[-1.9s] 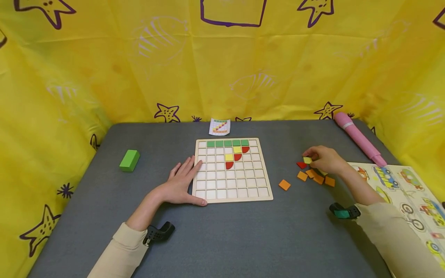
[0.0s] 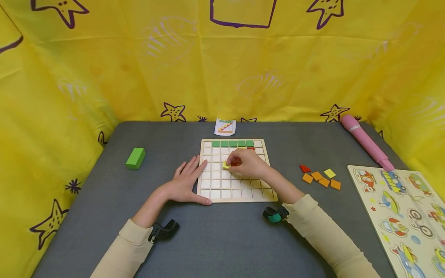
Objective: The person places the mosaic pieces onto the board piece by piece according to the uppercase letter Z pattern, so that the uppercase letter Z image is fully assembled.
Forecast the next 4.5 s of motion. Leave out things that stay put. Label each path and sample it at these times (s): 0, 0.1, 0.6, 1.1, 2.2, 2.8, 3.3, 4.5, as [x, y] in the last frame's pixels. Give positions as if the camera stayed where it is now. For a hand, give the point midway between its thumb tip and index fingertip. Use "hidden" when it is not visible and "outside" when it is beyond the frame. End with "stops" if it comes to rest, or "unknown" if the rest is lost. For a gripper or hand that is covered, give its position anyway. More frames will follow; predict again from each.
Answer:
red quarter-circle tile: [305, 168] [305, 168] [305, 168] [305, 168] hidden [288, 167] [284, 166] [235, 171]
right hand: [227, 168] [225, 168] [226, 168] [252, 169] [293, 166] [288, 169] [284, 168] [231, 174]

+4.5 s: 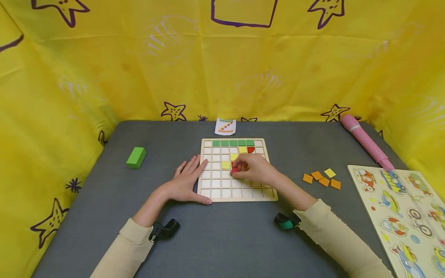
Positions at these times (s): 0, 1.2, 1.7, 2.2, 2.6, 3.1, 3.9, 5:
red quarter-circle tile: [235, 171] [226, 173] stops
yellow square tile: [330, 173] [330, 173] [324, 170] [318, 167] [314, 165] [301, 163] [282, 163] [242, 167]
right hand: [231, 174] [240, 169] [293, 166] [323, 167] [312, 164] [299, 165] [283, 165] [242, 173]

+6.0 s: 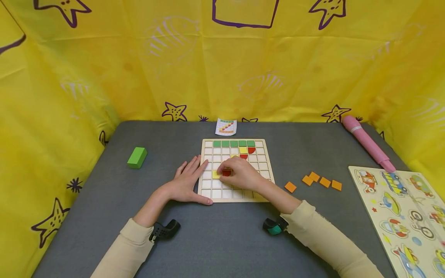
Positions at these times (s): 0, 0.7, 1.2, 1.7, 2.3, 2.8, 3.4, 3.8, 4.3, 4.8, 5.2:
orange square tile: [291, 187] [290, 186] [290, 186] [287, 181] [271, 179] [239, 181] [218, 184] stops
right hand: [216, 177] [264, 179] [285, 187] [284, 182] [270, 181] [239, 186] [217, 187] [215, 187] [239, 183] [274, 180] [299, 179]

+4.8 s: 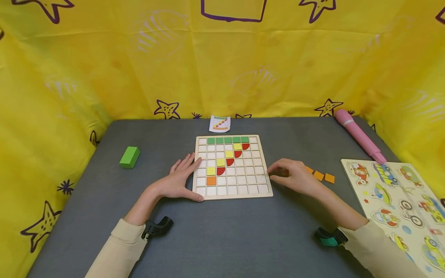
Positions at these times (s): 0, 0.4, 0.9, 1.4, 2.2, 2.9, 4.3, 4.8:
orange square tile: [301, 174] [301, 174] [294, 174] [287, 175] [251, 175] [226, 181] [221, 180] [221, 180]
right hand: [268, 176] [292, 174] [289, 174] [286, 175] [250, 179] [225, 184] [240, 180] [270, 175]

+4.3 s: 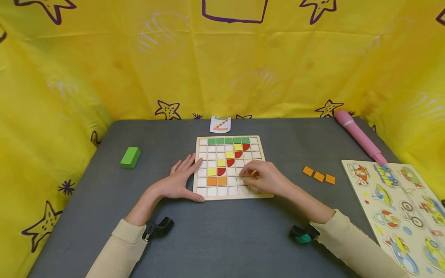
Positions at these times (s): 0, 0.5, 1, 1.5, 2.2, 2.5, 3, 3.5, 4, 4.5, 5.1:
orange square tile: [308, 171] [308, 171] [308, 171] [308, 171] [283, 168] [263, 169] [237, 177] [232, 180] stops
right hand: [240, 180] [270, 175] [296, 173] [306, 172] [282, 169] [262, 170] [236, 180] [232, 184] [243, 179] [279, 175] [312, 175]

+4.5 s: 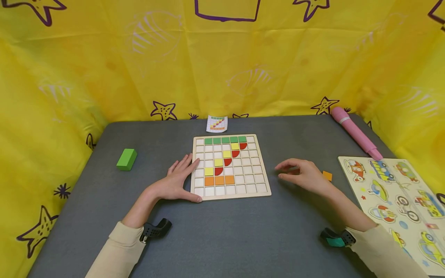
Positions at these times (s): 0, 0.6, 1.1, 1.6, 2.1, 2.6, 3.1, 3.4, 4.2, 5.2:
orange square tile: [316, 173] [316, 173] [316, 173] [293, 170] [260, 171] [241, 179] stops
orange square tile: [327, 176] [327, 176] [327, 176] [327, 176] [327, 176] [327, 176] [327, 176] [327, 176] hidden [313, 175]
right hand: [276, 173] [309, 172] [313, 173] [289, 169] [255, 174] [238, 181] [237, 181] [241, 179] [292, 173] [310, 174]

